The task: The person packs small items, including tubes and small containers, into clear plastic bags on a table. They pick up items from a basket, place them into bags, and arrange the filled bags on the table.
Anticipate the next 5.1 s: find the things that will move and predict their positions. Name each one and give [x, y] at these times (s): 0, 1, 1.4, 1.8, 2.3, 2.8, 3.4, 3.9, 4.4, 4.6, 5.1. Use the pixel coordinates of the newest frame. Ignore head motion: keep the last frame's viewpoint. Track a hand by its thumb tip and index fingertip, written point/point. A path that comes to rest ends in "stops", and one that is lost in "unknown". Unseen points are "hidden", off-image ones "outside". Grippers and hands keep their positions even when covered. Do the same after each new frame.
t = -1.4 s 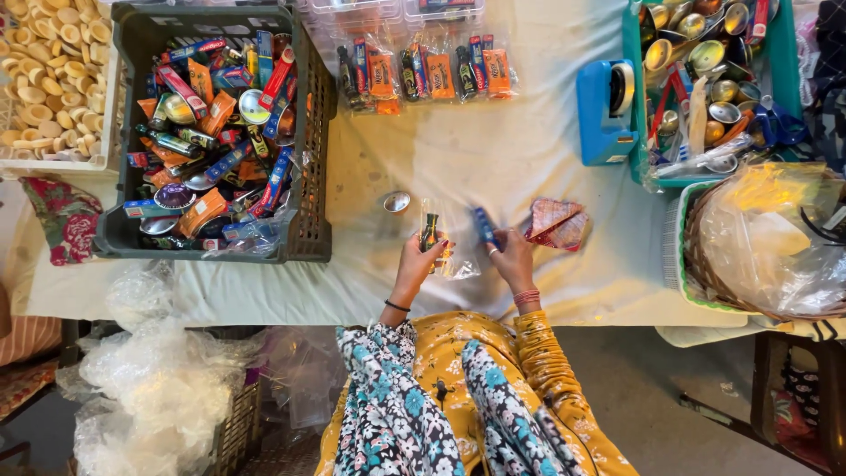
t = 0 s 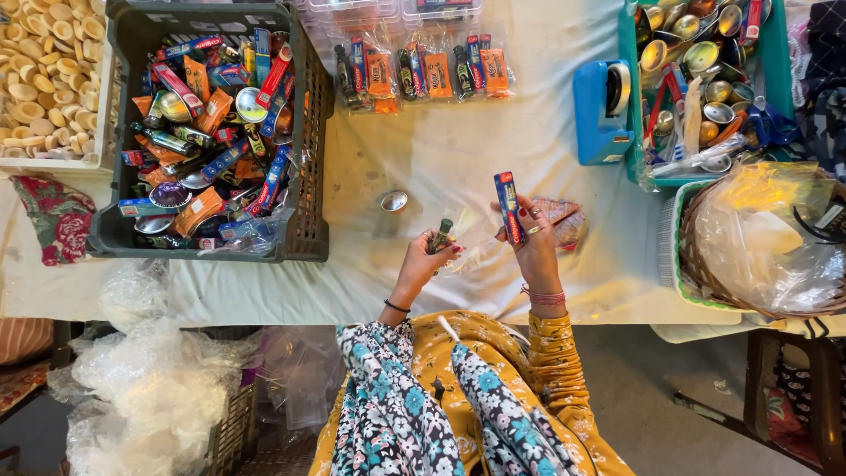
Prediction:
blue and red toothpaste box: [509, 208] [508, 204] [489, 219] [491, 228] [479, 234] [465, 248] [469, 248] [475, 244] [466, 242] [469, 242] [462, 256]
clear plastic bag with small dark bottle: [444, 239] [451, 246] [452, 248] [452, 257] [450, 262] [449, 265] [454, 260] [461, 256] stops
left hand: [454, 245]/[449, 241] [463, 258]/[455, 248] [463, 256]/[467, 239] [462, 261]/[466, 241] [468, 256]/[469, 251] [467, 255]/[467, 250] [464, 258]/[470, 252] [467, 264]/[472, 256] [467, 263]/[467, 252] stops
right hand: [523, 212]/[514, 195] [510, 212]/[545, 181] [490, 225]/[506, 185] [500, 216]/[511, 195] [482, 223]/[492, 204] [475, 226]/[478, 220] [480, 222]/[485, 211] [488, 214]/[494, 214] [478, 229]/[483, 217] [483, 228]/[487, 218] [488, 229]/[484, 224]

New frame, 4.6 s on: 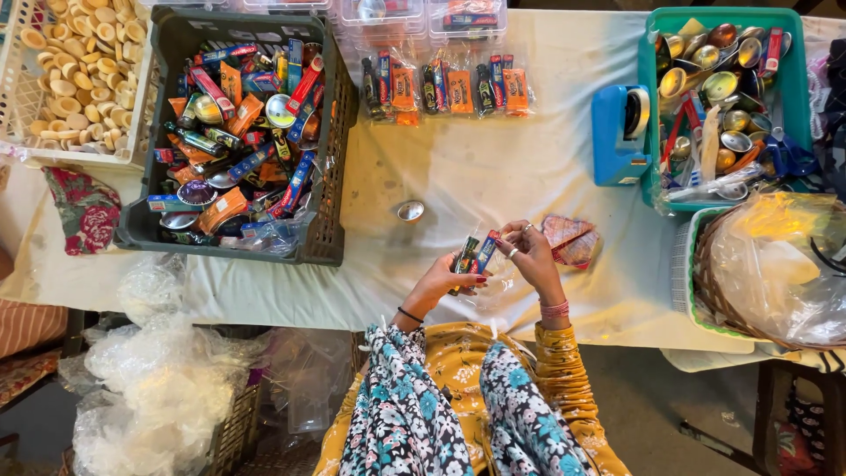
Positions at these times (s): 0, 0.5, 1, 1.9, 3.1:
blue and red toothpaste box: [484, 255] [476, 269] [469, 259] [449, 235] [471, 250]
clear plastic bag with small dark bottle: [469, 264] [472, 265] [465, 257] [444, 234] [461, 248]
small oval silver container: [410, 210] [410, 210] [410, 210] [408, 206] [503, 199]
left hand: [479, 276]/[482, 262] [481, 277]/[486, 259] [475, 268]/[477, 246] [461, 244]/[459, 225] [477, 263]/[475, 245]
right hand: [498, 242]/[502, 232] [504, 243]/[499, 238] [503, 243]/[500, 233] [445, 203]/[429, 191] [508, 207]/[512, 178]

